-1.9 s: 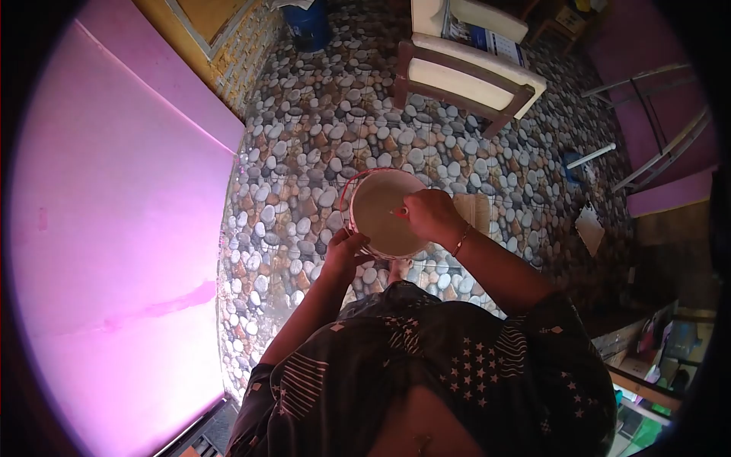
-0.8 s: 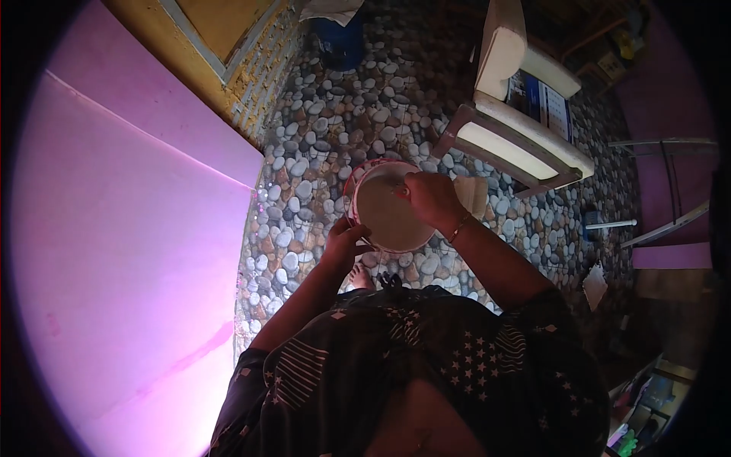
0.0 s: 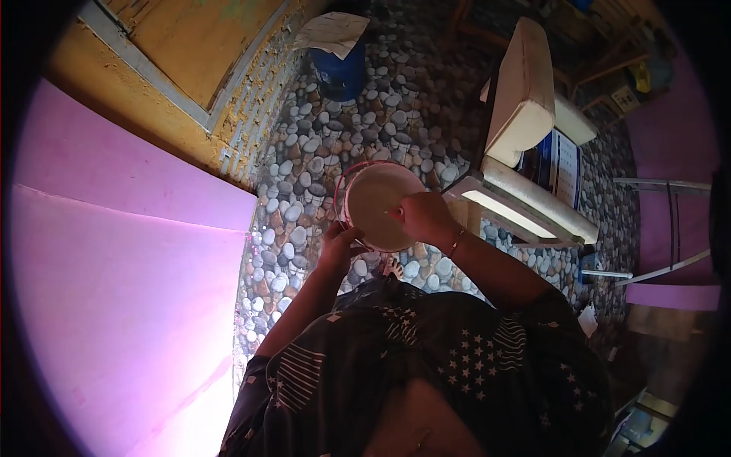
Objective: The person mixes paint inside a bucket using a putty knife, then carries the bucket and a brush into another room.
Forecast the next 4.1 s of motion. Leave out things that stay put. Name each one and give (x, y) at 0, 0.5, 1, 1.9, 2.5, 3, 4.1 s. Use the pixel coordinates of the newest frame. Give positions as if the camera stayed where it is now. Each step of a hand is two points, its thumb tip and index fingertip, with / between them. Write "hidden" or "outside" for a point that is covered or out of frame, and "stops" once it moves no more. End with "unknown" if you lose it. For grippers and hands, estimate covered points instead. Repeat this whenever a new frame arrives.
white paint bucket with red handle: (383, 206) (380, 141) (370, 87) (406, 40) (405, 10) (403, 1) outside
black-handled putty knife: (393, 213) (394, 141) (383, 72) (426, 29) (390, 8) (393, 10) outside
wide paint brush: (460, 215) (457, 151) (430, 94) (457, 40) (437, 13) outside outside
left hand: (358, 230)/(359, 221) (356, 159)/(357, 157) (341, 95)/(345, 97) (383, 40)/(383, 44) (382, 10)/(385, 14) (380, 2)/(384, 3) outside
right hand: (393, 213)/(408, 215) (393, 140)/(405, 144) (401, 73)/(413, 73) (445, 32)/(451, 33) (397, 11)/(403, 10) outside outside

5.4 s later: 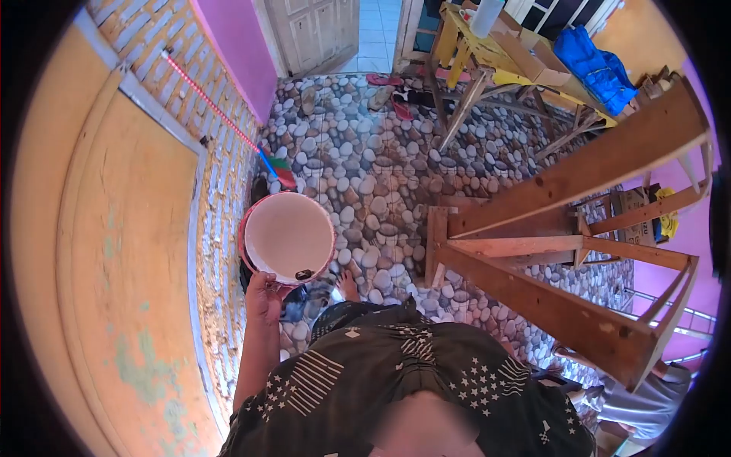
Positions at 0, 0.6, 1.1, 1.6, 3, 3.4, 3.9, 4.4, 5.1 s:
white paint bucket with red handle: (288, 238) (332, 83) (337, 35) (334, 3) outside outside outside outside outside
black-handled putty knife: (303, 274) (331, 108) (335, 50) (330, 13) outside outside outside outside outside
left hand: (271, 275)/(271, 258) (305, 100)/(311, 98) (316, 41)/(318, 44) (317, 4)/(321, 8) outside outside outside outside outside
right hand: (479, 344)/(483, 340) (434, 247)/(440, 247) (444, 161)/(448, 164) (428, 138)/(433, 144) outside outside stops

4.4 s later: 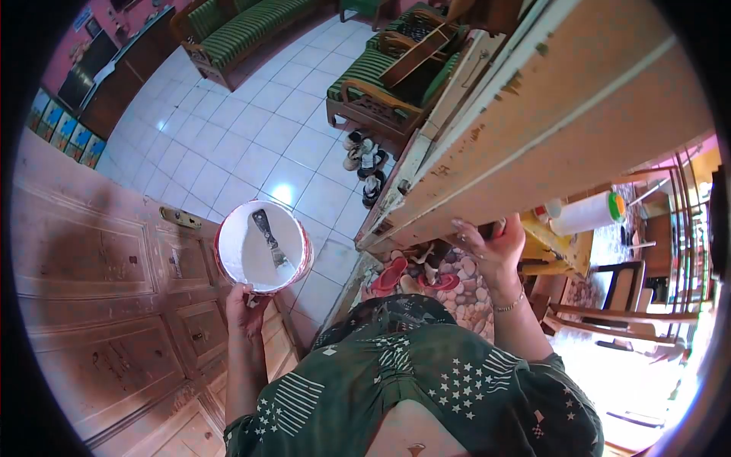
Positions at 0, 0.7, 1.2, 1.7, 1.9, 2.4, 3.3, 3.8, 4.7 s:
white paint bucket with red handle: (263, 247) (242, 281) (250, 263) (270, 232) (269, 223) (270, 221) (306, 179) (273, 182) (262, 126)
black-handled putty knife: (271, 239) (251, 270) (258, 251) (277, 226) (276, 216) (276, 215) (310, 178) (278, 181) (263, 124)
wide paint brush: (498, 230) (499, 230) (480, 280) (477, 254) (481, 257) (485, 258) hidden hidden hidden
left hand: (248, 287)/(252, 274) (219, 311)/(224, 298) (226, 297)/(235, 282) (257, 266)/(259, 259) (257, 257)/(259, 252) (258, 252)/(259, 246) (290, 195)/(294, 194) (258, 200)/(262, 197) (250, 139)/(251, 140)
right hand: (459, 222)/(484, 202) (463, 218)/(491, 184) (478, 219)/(495, 198) (489, 227)/(507, 208) (492, 237)/(510, 208) (509, 235)/(526, 220) (553, 222)/(569, 223) (566, 222)/(580, 225) (491, 227)/(502, 235)

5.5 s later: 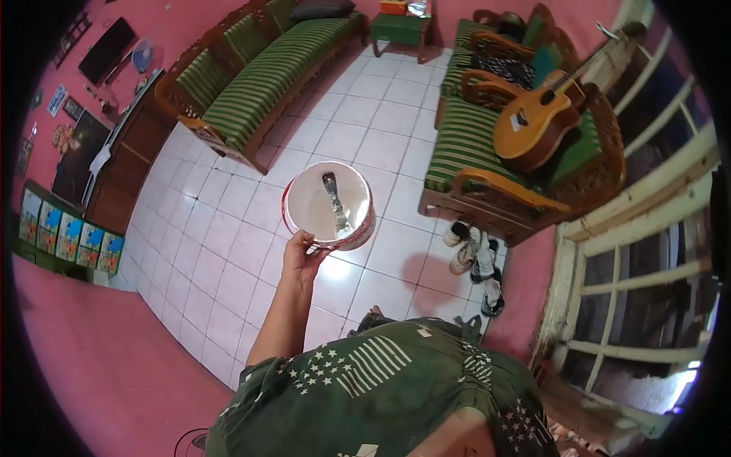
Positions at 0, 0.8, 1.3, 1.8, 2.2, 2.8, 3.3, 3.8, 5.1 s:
white paint bucket with red handle: (328, 206) (219, 209) (165, 235) (132, 245) (116, 261) (92, 251) (87, 255) (80, 269) (81, 316)
black-handled putty knife: (336, 202) (220, 202) (166, 232) (132, 242) (116, 258) (92, 249) (87, 253) (79, 268) (81, 315)
wide paint brush: hidden (285, 121) (191, 144) (133, 142) (77, 161) (62, 176) (62, 191) (71, 209) (67, 285)
left hand: (305, 232)/(309, 227) (218, 237)/(219, 237) (166, 254)/(171, 254) (134, 253)/(138, 254) (116, 267)/(120, 269) (92, 255)/(95, 258) (86, 258)/(89, 259) (79, 270)/(82, 272) (80, 315)/(82, 316)

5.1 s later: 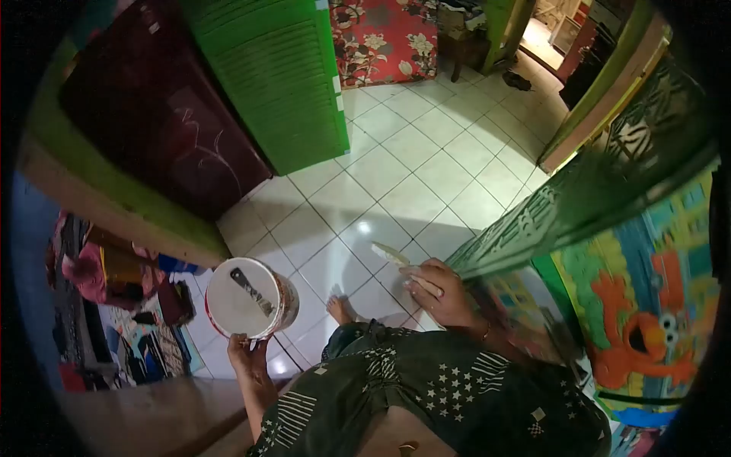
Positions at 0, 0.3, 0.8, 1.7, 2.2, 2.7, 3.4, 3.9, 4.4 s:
white paint bucket with red handle: (249, 298) (246, 224) (330, 113) (465, 63) (530, 79) (577, 118) (628, 169) (640, 187) (659, 215)
black-handled putty knife: (252, 291) (250, 221) (336, 112) (469, 65) (534, 84) (579, 120) (629, 173) (640, 189) (659, 218)
wide paint brush: (402, 265) (402, 204) (456, 144) (527, 107) (572, 125) (600, 155) (654, 197) (661, 217) (660, 242)
left hand: (238, 330)/(242, 324) (231, 249)/(237, 244) (305, 119)/(310, 121) (447, 55)/(448, 56) (517, 69)/(517, 70) (568, 103)/(569, 107) (623, 155)/(622, 158) (637, 174)/(635, 176) (657, 202)/(656, 205)
right hand: (410, 287)/(407, 270) (405, 219)/(406, 208) (453, 157)/(455, 154) (521, 108)/(524, 108) (568, 125)/(571, 127) (597, 153)/(599, 155) (652, 195)/(653, 197) (660, 215)/(661, 217) (660, 240)/(660, 243)

